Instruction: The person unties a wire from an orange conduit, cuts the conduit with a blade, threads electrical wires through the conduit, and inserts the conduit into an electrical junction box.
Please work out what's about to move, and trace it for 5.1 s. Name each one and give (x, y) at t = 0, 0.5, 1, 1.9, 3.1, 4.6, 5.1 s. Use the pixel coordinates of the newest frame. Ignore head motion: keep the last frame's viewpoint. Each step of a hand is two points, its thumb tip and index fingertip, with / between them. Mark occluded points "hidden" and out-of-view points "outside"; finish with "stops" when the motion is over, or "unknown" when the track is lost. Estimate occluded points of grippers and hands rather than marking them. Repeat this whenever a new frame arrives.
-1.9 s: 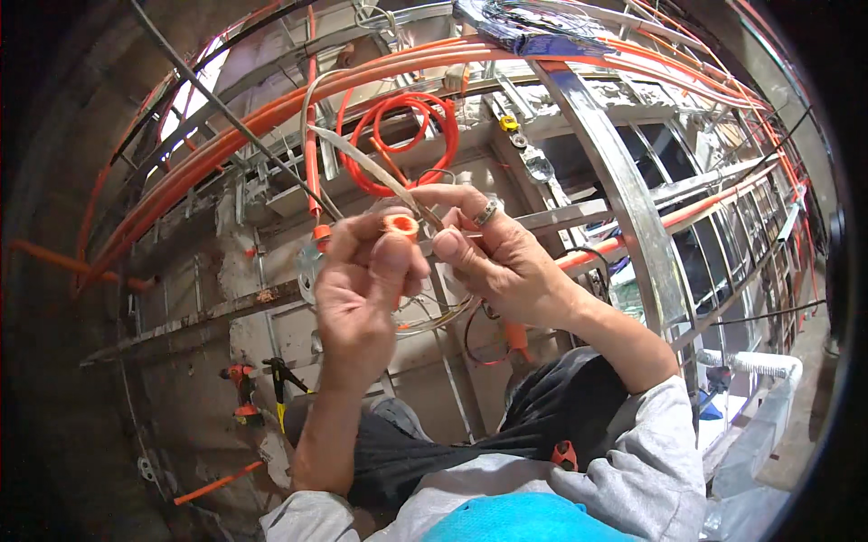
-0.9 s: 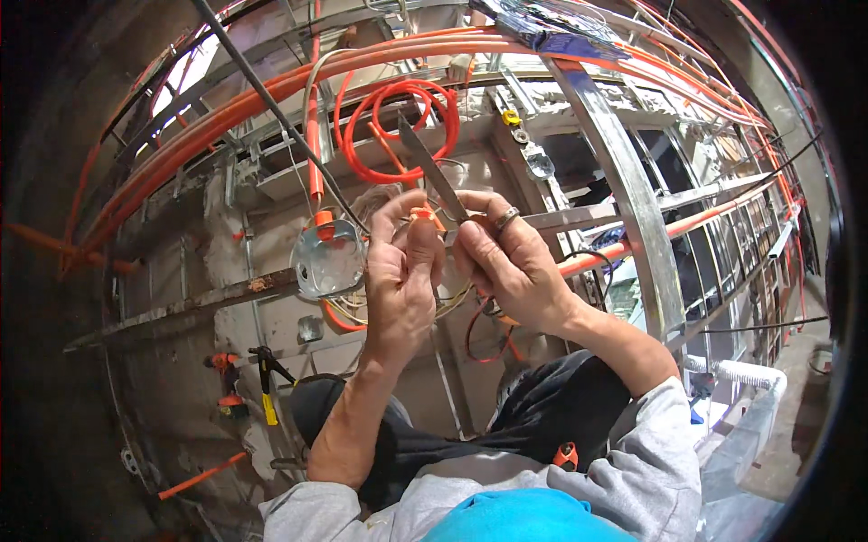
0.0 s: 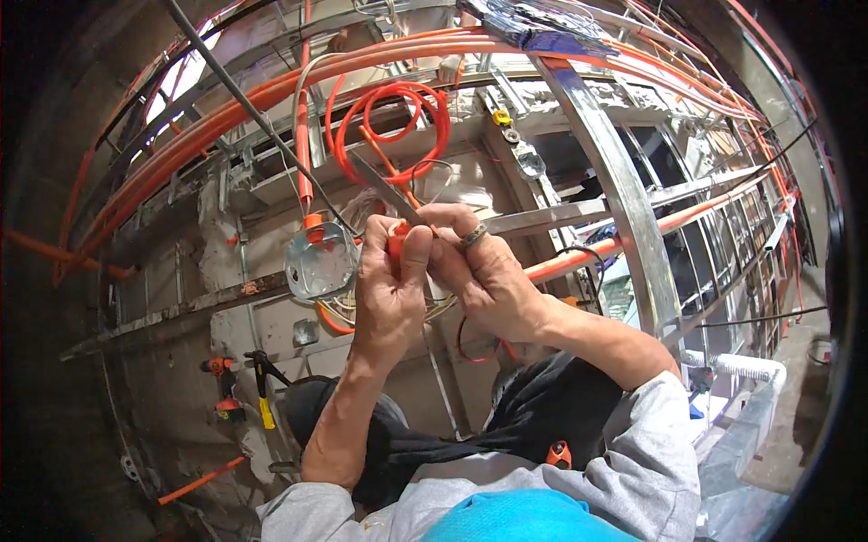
short orange conduit piece: (397, 240) (401, 250) (396, 239) (398, 235) (399, 236) (410, 246) (430, 251)
knife with orange handle: (395, 199) (396, 204) (391, 209) (398, 204) (491, 251) (499, 256) (510, 251)
left hand: (420, 235)/(416, 239) (424, 241)/(417, 241) (408, 237)/(407, 236) (407, 235)/(412, 232) (429, 240)/(408, 215) (424, 256)/(416, 233) (438, 267)/(436, 241)
right hand: (432, 254)/(419, 222) (429, 250)/(409, 230) (424, 248)/(406, 217) (424, 243)/(404, 217) (543, 264)/(517, 248) (566, 283)/(520, 246) (569, 286)/(533, 242)

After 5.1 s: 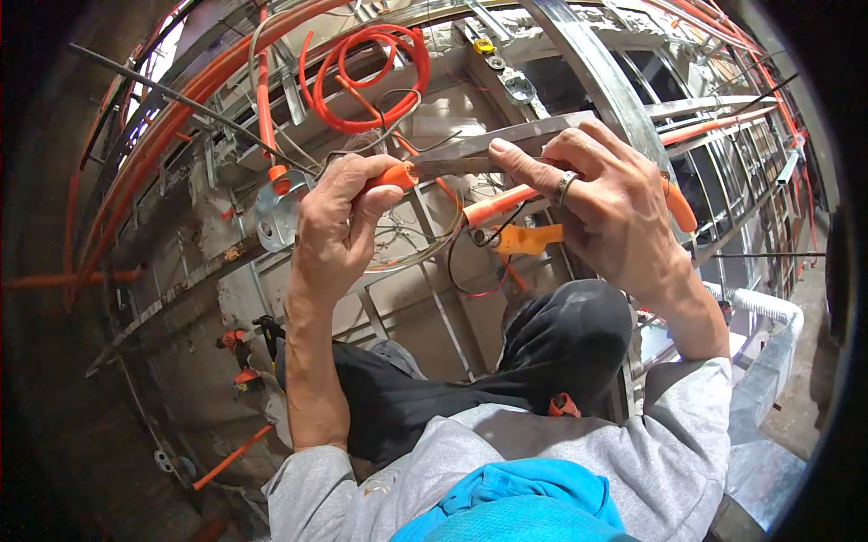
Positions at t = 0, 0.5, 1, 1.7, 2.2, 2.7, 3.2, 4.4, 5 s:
short orange conduit piece: (391, 178) (396, 181) (400, 185) (427, 180) (404, 214) (425, 193) (391, 189) (435, 220) (443, 218)
knife with orange handle: (477, 164) (478, 158) (484, 152) (478, 104) (434, 151) (526, 154) (750, 299) (602, 327) hidden
left hand: (403, 195)/(395, 166) (411, 195)/(408, 168) (404, 197)/(408, 176) (424, 187)/(419, 171) (398, 195)/(418, 179) (439, 199)/(437, 166) (396, 209)/(393, 172) (455, 227)/(454, 194) (461, 232)/(459, 199)
right hand: (556, 201)/(500, 149) (567, 186)/(500, 136) (545, 169)/(519, 150) (447, 163)/(441, 161) (433, 195)/(436, 174) (482, 164)/(477, 166) (720, 343)/(708, 319) (628, 306)/(626, 308) (624, 307)/(631, 314)

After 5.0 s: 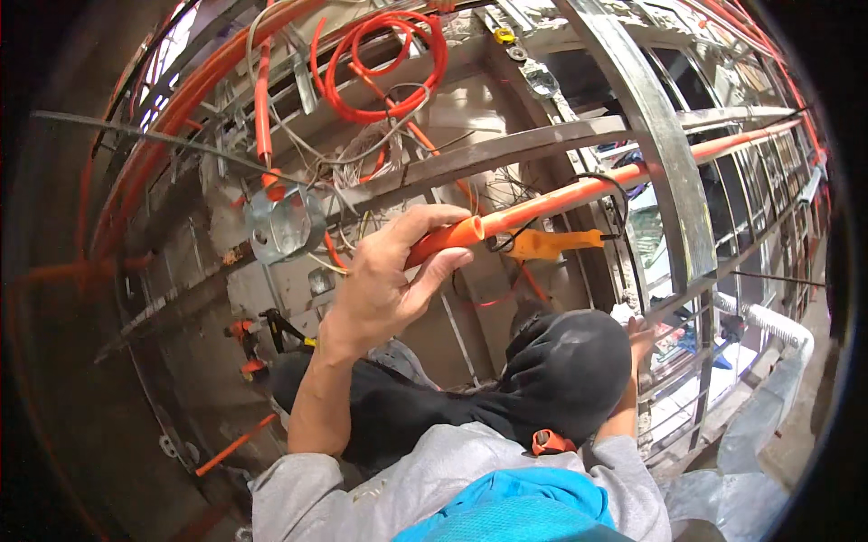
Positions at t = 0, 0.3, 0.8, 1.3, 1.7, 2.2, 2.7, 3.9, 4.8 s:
short orange conduit piece: (443, 240) (459, 257) (311, 237) (234, 191) (235, 184) (249, 180) (227, 197) (218, 191) (232, 192)
yellow and white wires: (427, 278) (427, 278) (427, 278) (427, 278) (427, 278) (329, 289) (296, 288) (294, 301) (289, 298)
left hand: (463, 256)/(462, 218) (470, 270)/(469, 232) (316, 275)/(317, 231) (228, 178)/(233, 171) (243, 168)/(247, 168) (264, 172)/(268, 167) (250, 185)/(253, 190) (229, 187)/(223, 177) (225, 192)/(237, 191)
right hand: (637, 318)/(643, 326) (638, 330)/(637, 333) (574, 236)/(564, 219) (275, 112)/(299, 112) (259, 149)/(278, 154) (256, 138)/(275, 141) (253, 139)/(270, 143) (274, 123)/(281, 120) (274, 179)/(273, 172)

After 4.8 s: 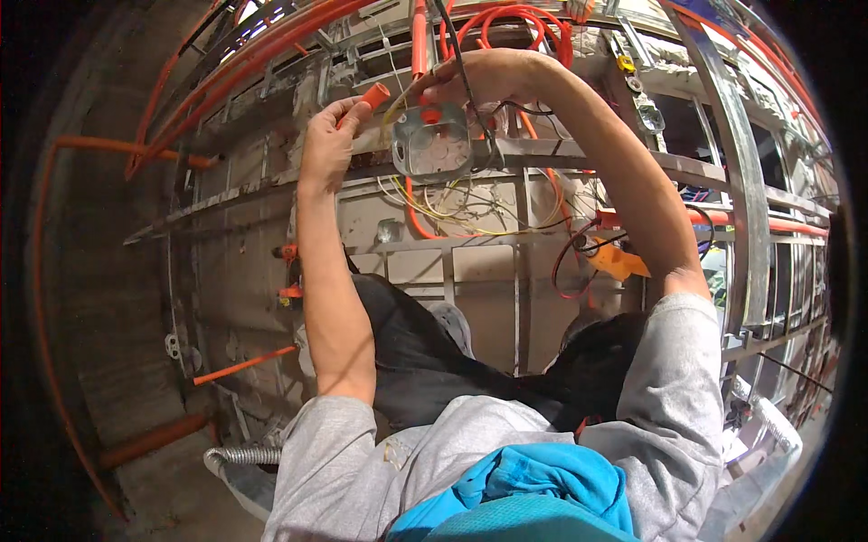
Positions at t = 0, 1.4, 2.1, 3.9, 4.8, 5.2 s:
short orange conduit piece: (368, 103) (352, 70) (342, 57) (69, 229) (171, 333) (210, 354)
yellow and white wires: (427, 210) (379, 73) (364, 65) (147, 324) (129, 412) (90, 369)
left hand: (363, 99)/(370, 105) (355, 40)/(365, 80) (356, 23)/(363, 61) (66, 230)/(82, 243) (199, 313)/(195, 289) (215, 370)/(192, 346)
right hand: (428, 103)/(419, 99) (506, 92)/(519, 95) (405, 62)/(407, 64) outside (208, 423)/(201, 400) (121, 388)/(141, 417)

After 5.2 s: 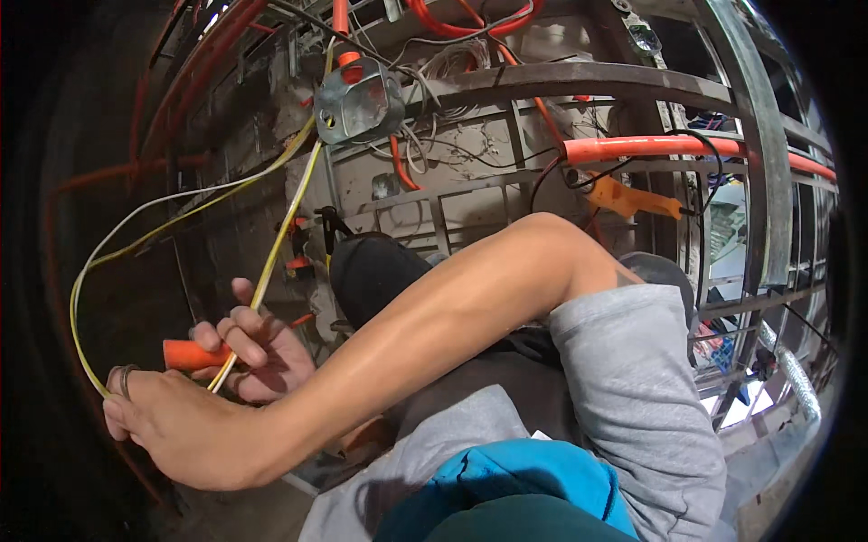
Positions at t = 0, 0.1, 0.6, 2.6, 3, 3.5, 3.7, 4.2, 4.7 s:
short orange conduit piece: (197, 355) (199, 359) (140, 452) (98, 439) (205, 351) (201, 330) (196, 266) (236, 203) (245, 170)
yellow and white wires: (106, 393) (104, 392) (121, 440) (125, 435) (252, 394) (327, 424) (336, 384) (327, 413) (318, 440)
left hand: (201, 369)/(183, 351) (203, 385)/(182, 371) (146, 460)/(144, 443) (102, 441)/(101, 423) (191, 361)/(204, 355) (210, 333)/(207, 326) (210, 273)/(202, 253) (260, 207)/(242, 191) (268, 175)/(249, 157)
right hand: (111, 407)/(132, 424) (113, 408)/(134, 418) (267, 366)/(288, 328) (314, 263)/(292, 253) (314, 414)/(316, 387) (384, 423)/(336, 391) (379, 420)/(352, 391) (384, 437)/(326, 421) (376, 458)/(339, 440)

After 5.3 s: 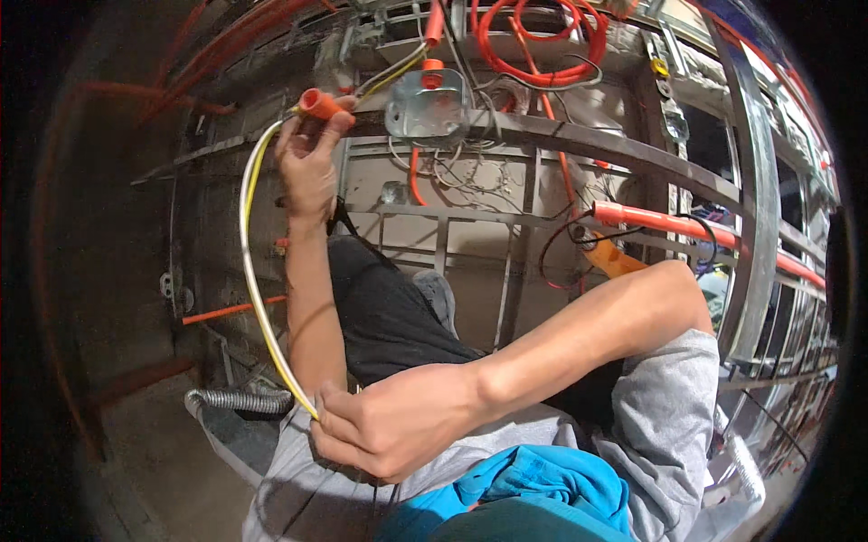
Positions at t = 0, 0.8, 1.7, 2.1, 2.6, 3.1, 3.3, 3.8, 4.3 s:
short orange conduit piece: (325, 107) (318, 111) (306, 129) (308, 122) (289, 126) (286, 132) (279, 136) (226, 203) (266, 186)
yellow and white wires: (312, 411) (356, 398) (323, 412) (321, 422) (316, 415) (267, 334) (260, 287) (222, 288) (277, 349)
left hand: (342, 117)/(331, 100) (347, 111)/(323, 105) (330, 126)/(311, 119) (334, 120)/(312, 114) (311, 121)/(289, 117) (309, 126)/(279, 119) (310, 129)/(274, 121) (262, 198)/(228, 164) (239, 180)/(265, 136)
right hand: (367, 447)/(331, 419) (398, 424)/(342, 411) (367, 434)/(324, 422) (379, 450)/(324, 431) (369, 440)/(325, 427) (309, 395)/(287, 375) (300, 343)/(287, 328) (284, 383)/(272, 360) (316, 326)/(295, 311)

